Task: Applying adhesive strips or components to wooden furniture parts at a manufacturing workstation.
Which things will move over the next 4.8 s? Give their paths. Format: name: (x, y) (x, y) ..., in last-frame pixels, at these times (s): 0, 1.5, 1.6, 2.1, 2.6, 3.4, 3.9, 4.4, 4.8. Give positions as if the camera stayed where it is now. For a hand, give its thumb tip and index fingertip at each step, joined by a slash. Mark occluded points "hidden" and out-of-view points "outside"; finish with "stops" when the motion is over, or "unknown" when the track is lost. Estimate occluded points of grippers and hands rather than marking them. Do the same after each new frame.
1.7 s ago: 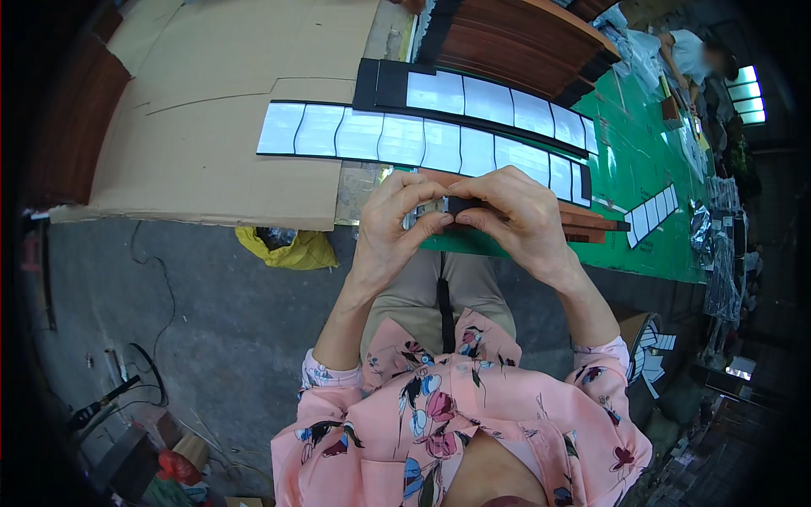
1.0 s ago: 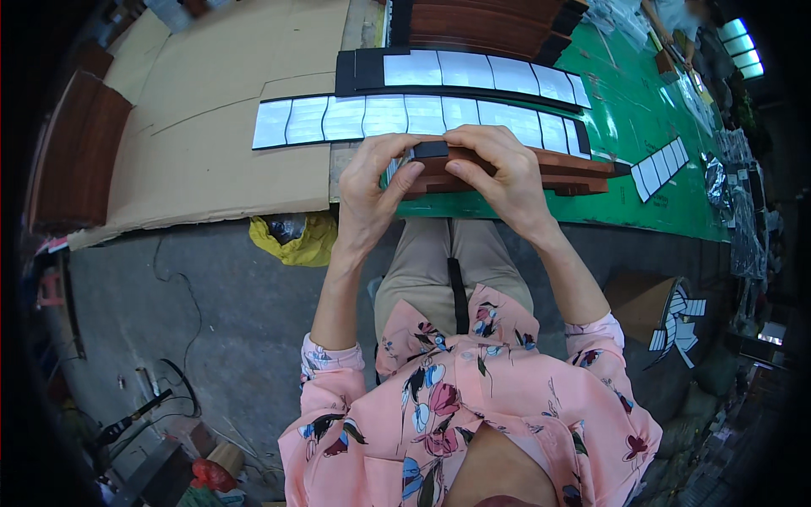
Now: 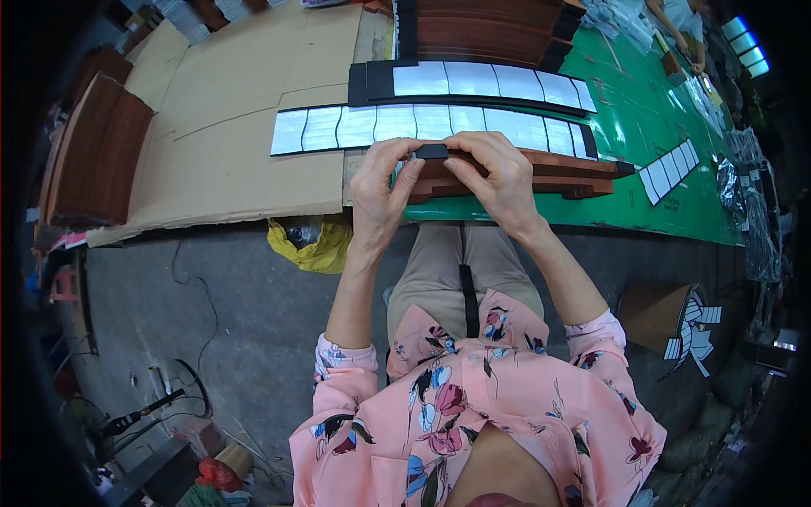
curved reddish-brown wooden panel: (537, 160) (532, 167) (544, 158) outside outside outside stops
black adhesive foam pad: (432, 151) (409, 170) (415, 175) hidden hidden hidden hidden hidden hidden
left hand: (422, 162)/(416, 142) (394, 182)/(385, 163) (389, 186)/(388, 152) outside outside (333, 188)/(330, 173) (342, 168)/(336, 157) (346, 174)/(342, 159) (343, 169)/(342, 161)
right hand: (453, 163)/(453, 145) (630, 172)/(617, 171) (650, 167)/(636, 163) (603, 10)/(602, 5) (584, 9)/(584, 5) (610, 156)/(604, 147) (593, 167)/(586, 161) (597, 161)/(591, 161) (614, 152)/(609, 162)

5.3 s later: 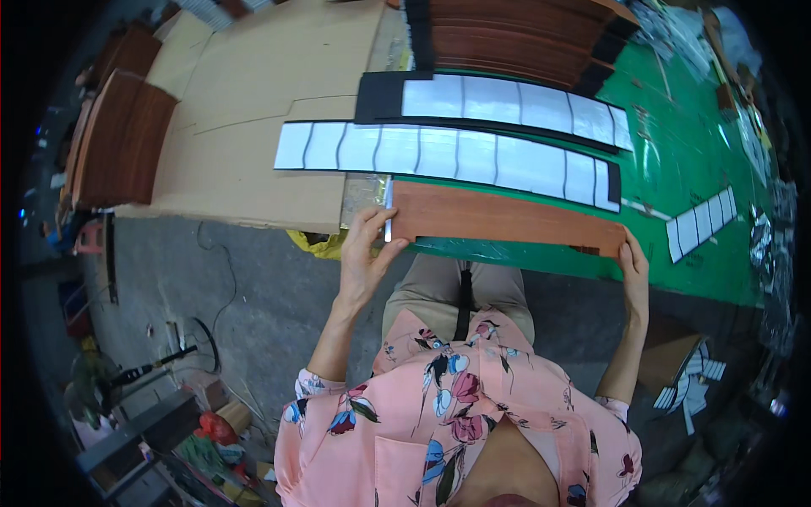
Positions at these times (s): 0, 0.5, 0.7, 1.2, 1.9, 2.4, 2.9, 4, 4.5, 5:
curved reddish-brown wooden panel: (509, 217) (526, 220) (529, 226) (518, 219) (533, 218) (494, 217) stops
left hand: (404, 245)/(393, 211) (381, 219)/(376, 205) (380, 210)/(375, 200) (389, 222)/(380, 194) (353, 205)/(356, 188) (367, 195)/(361, 186) (376, 188)/(370, 180) stops
right hand: (625, 244)/(622, 226) (631, 244)/(637, 228) (645, 232)/(645, 221) (637, 232)/(633, 218) (644, 229)/(633, 219) (624, 234)/(622, 226) (624, 227)/(621, 220) (623, 228)/(623, 215) stops

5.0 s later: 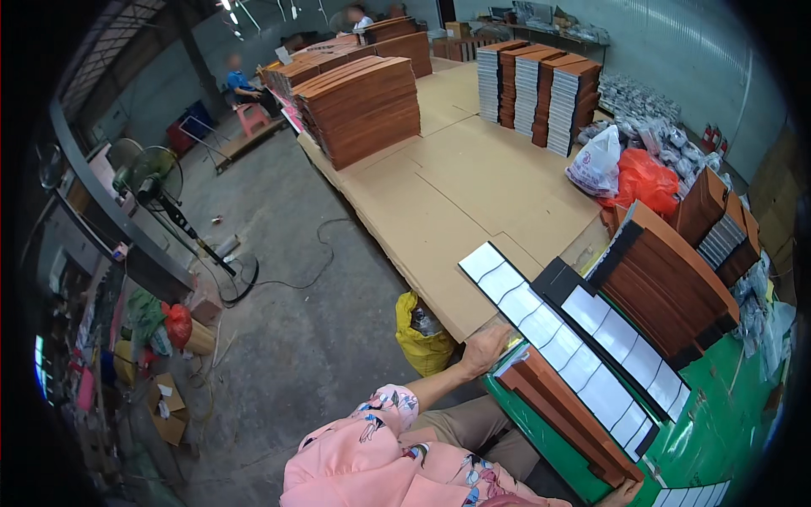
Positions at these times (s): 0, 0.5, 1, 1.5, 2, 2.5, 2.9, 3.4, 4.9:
left hand: (507, 337)/(508, 327) (508, 335)/(510, 325) (508, 335)/(509, 327) (509, 335)/(509, 327) (507, 336)/(509, 327) (505, 337)/(507, 326) (499, 338)/(504, 329) (496, 334)/(500, 327) (561, 322)/(564, 318)

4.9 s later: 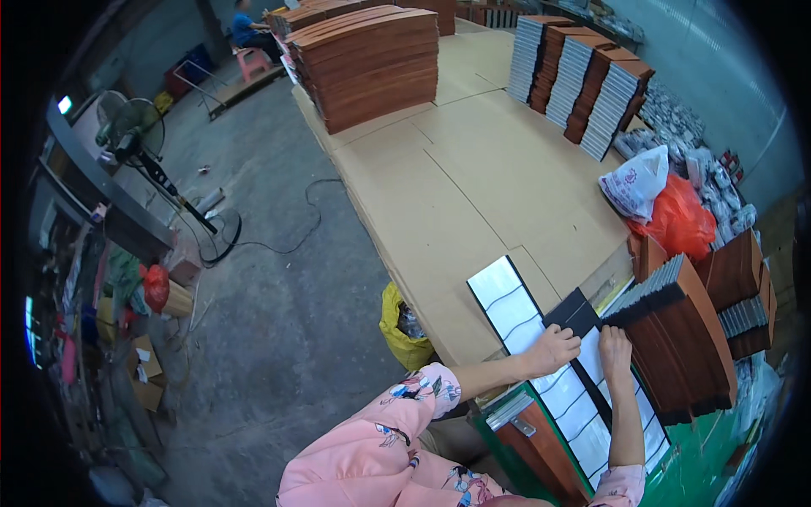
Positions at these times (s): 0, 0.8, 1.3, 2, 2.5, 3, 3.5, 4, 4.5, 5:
black adhesive foam pad: hidden (631, 381) outside outside outside outside stops
left hand: (570, 358)/(574, 354) (577, 341)/(586, 335) outside outside outside outside outside outside outside outside
right hand: (608, 338)/(607, 338) (640, 378)/(637, 381) outside outside outside outside outside outside unknown

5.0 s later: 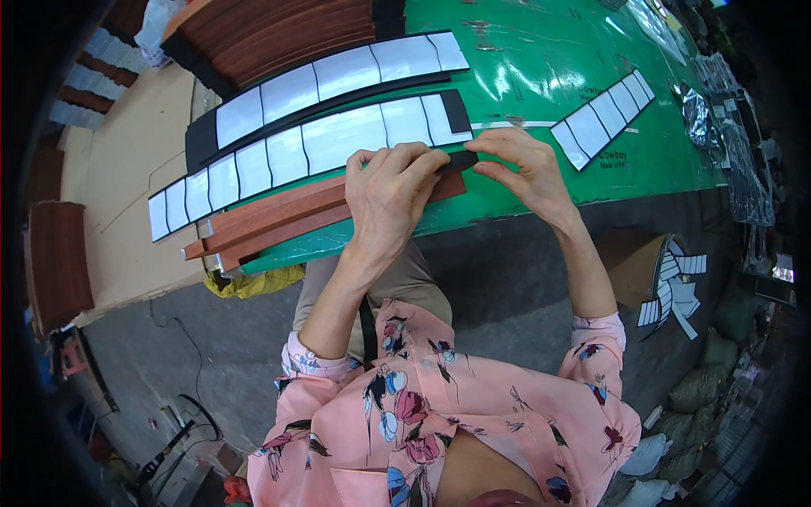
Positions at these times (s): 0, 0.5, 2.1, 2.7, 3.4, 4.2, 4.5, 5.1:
curved reddish-brown wooden panel: (323, 204) (324, 204) (333, 178) (334, 179) (338, 172) (309, 193) (318, 188) (337, 169)
black adhesive foam pad: (460, 161) (461, 162) (472, 157) (469, 153) (475, 150) (438, 154) (454, 149) (467, 147)
left hand: (434, 177)/(440, 156) (438, 175)/(440, 161) (453, 173)/(445, 160) (448, 173)/(450, 162) (459, 177)/(449, 164) (426, 180)/(414, 168) (435, 166)/(433, 146) (450, 161)/(443, 142)
right hand: (477, 170)/(473, 145) (477, 167)/(477, 148) (495, 158)/(493, 147) (492, 154)/(488, 140) (498, 151)/(495, 141) (459, 157)/(463, 145) (475, 158)/(476, 142) (479, 153)/(480, 135)

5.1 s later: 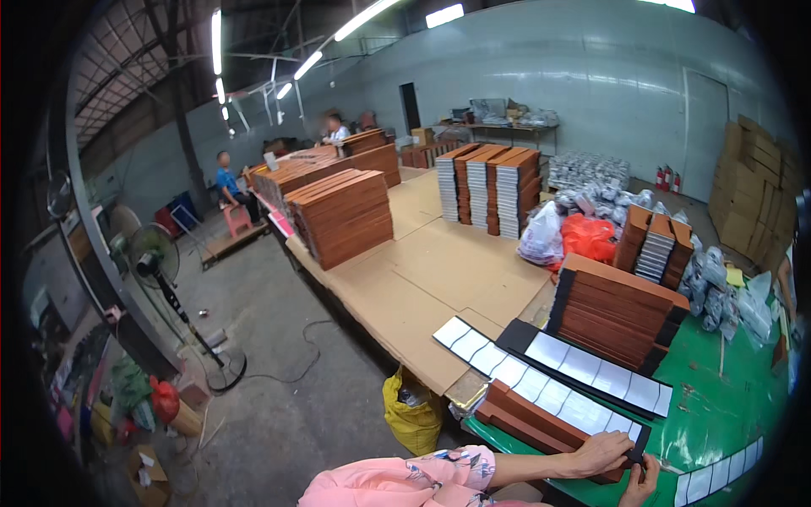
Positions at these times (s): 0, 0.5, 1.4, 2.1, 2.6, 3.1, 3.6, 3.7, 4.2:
right hand: (637, 463)/(645, 453) (640, 473)/(645, 466) (641, 472)/(644, 467) (648, 465)/(650, 459) (726, 432)/(734, 412) (515, 421)/(501, 398) (521, 396)/(517, 384) stops

